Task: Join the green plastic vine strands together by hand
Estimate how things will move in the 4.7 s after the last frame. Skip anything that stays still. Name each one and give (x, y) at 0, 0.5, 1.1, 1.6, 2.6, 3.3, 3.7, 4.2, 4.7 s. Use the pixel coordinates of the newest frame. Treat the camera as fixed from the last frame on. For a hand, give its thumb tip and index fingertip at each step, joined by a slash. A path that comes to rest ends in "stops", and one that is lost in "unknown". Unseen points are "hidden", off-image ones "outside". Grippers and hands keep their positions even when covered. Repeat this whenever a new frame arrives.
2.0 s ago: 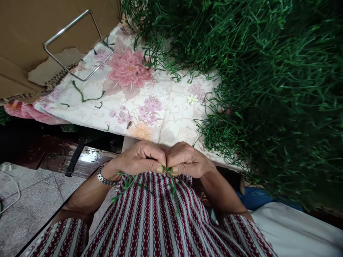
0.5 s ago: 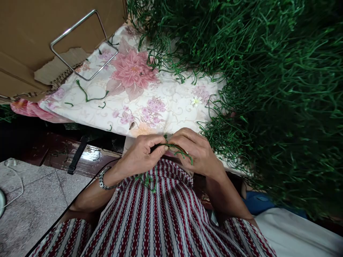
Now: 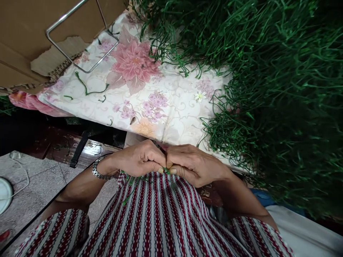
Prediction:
green plastic vine stem: (161, 171) (153, 150) (166, 139) (169, 135) (176, 125) (170, 133) (174, 131) (173, 161) (173, 131)
left hand: (165, 170)/(152, 174) (152, 146)/(151, 152) (164, 139)/(161, 149) unknown
right hand: (172, 169)/(176, 174) (188, 156)/(186, 161) (171, 143)/(168, 145) (242, 146)/(236, 152) (176, 129)/(175, 130) (174, 136)/(170, 137) (180, 135)/(175, 136) (193, 170)/(197, 175) (175, 133)/(173, 120)

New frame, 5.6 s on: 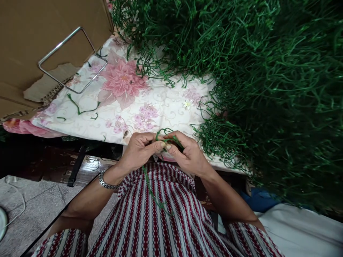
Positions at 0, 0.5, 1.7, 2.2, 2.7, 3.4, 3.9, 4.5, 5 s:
green plastic vine stem: (155, 148) (159, 163) (158, 154) (127, 135) (65, 77) (82, 88) stops
left hand: (166, 143)/(162, 149) (167, 170)/(153, 170) (165, 147)/(159, 157) (143, 124)/(141, 123) (76, 91)/(68, 81) (220, 3)/outside (195, 58)/(200, 62) (209, 46)/(202, 63) unknown
right hand: (167, 146)/(164, 141) (170, 168)/(181, 170) (166, 161)/(173, 169) (233, 138)/(232, 135) (230, 137)/(239, 128) (231, 132)/(222, 128) (246, 128)/(237, 124) outside unknown

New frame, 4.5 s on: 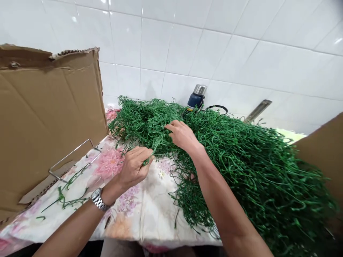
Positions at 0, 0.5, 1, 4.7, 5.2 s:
bunch of green plastic vine strands: (155, 145) (156, 92) (122, 200) stops
branched green plastic vine sprig: hidden (174, 95) (153, 185) stops
left hand: (151, 157)/(152, 162) (143, 127)/(142, 116) (122, 183)/(132, 171) unknown
right hand: (171, 133)/(165, 129) (174, 77)/(174, 78) (155, 212)/(143, 203) unknown

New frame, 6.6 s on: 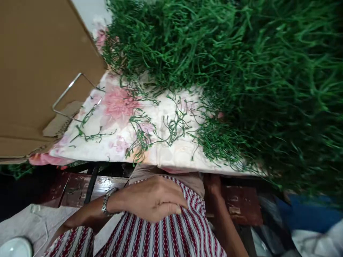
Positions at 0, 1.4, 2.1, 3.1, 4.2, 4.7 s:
branched green plastic vine sprig: (176, 123) (168, 132) (177, 135) (179, 149) (176, 145) (175, 153)
left hand: (178, 204)/(186, 210) (148, 138)/(152, 140) (170, 143)/(172, 140) (170, 147)/(173, 148) (172, 146)/(176, 146) (170, 149)/(175, 151)
right hand: (204, 170)/(204, 168) (180, 143)/(177, 136) (169, 159)/(162, 161) (194, 142)/(192, 140) (179, 143)/(177, 143) (175, 152)/(171, 144)

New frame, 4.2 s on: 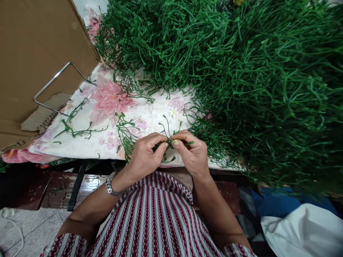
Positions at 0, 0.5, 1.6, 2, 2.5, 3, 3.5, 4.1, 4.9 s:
branched green plastic vine sprig: (169, 142) (168, 151) (167, 156) (165, 158) (163, 161) (166, 164) (164, 162) (161, 177) (162, 153)
left hand: (165, 143)/(169, 144) (164, 146)/(169, 148) (163, 151)/(167, 152) (163, 150)/(165, 154) (158, 154)/(158, 160) (165, 158)/(160, 164) (160, 156)/(158, 163) (154, 164)/(151, 174) (158, 148)/(159, 151)
right hand: (173, 140)/(171, 141) (168, 149)/(164, 141) (171, 150)/(171, 152) (168, 152)/(168, 152) (167, 158)/(170, 157) (167, 156)/(169, 158) (167, 157)/(168, 157) (165, 177)/(173, 180) (165, 158)/(166, 153)

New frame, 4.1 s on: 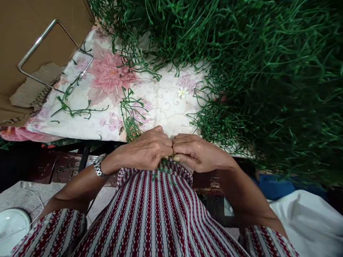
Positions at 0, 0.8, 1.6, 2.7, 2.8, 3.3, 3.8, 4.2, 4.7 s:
branched green plastic vine sprig: (169, 161) (171, 136) (170, 138) (178, 135) (178, 135) (171, 140) (173, 139) (177, 141) (179, 143)
left hand: (161, 147)/(158, 157) (167, 131)/(167, 134) (168, 138)/(162, 146) (169, 131)/(172, 131) (170, 132)/(173, 133) (167, 133)/(170, 135) (171, 137)/(171, 142) (171, 138)/(174, 142) (173, 141)/(175, 146)
right hand: (174, 161)/(181, 164) (174, 141)/(175, 136) (175, 140)/(172, 140) (233, 136)/(227, 133) (202, 142)/(197, 132) (185, 139)/(181, 135) (182, 140)/(179, 131) (197, 142)/(195, 134) (186, 141)/(180, 134)

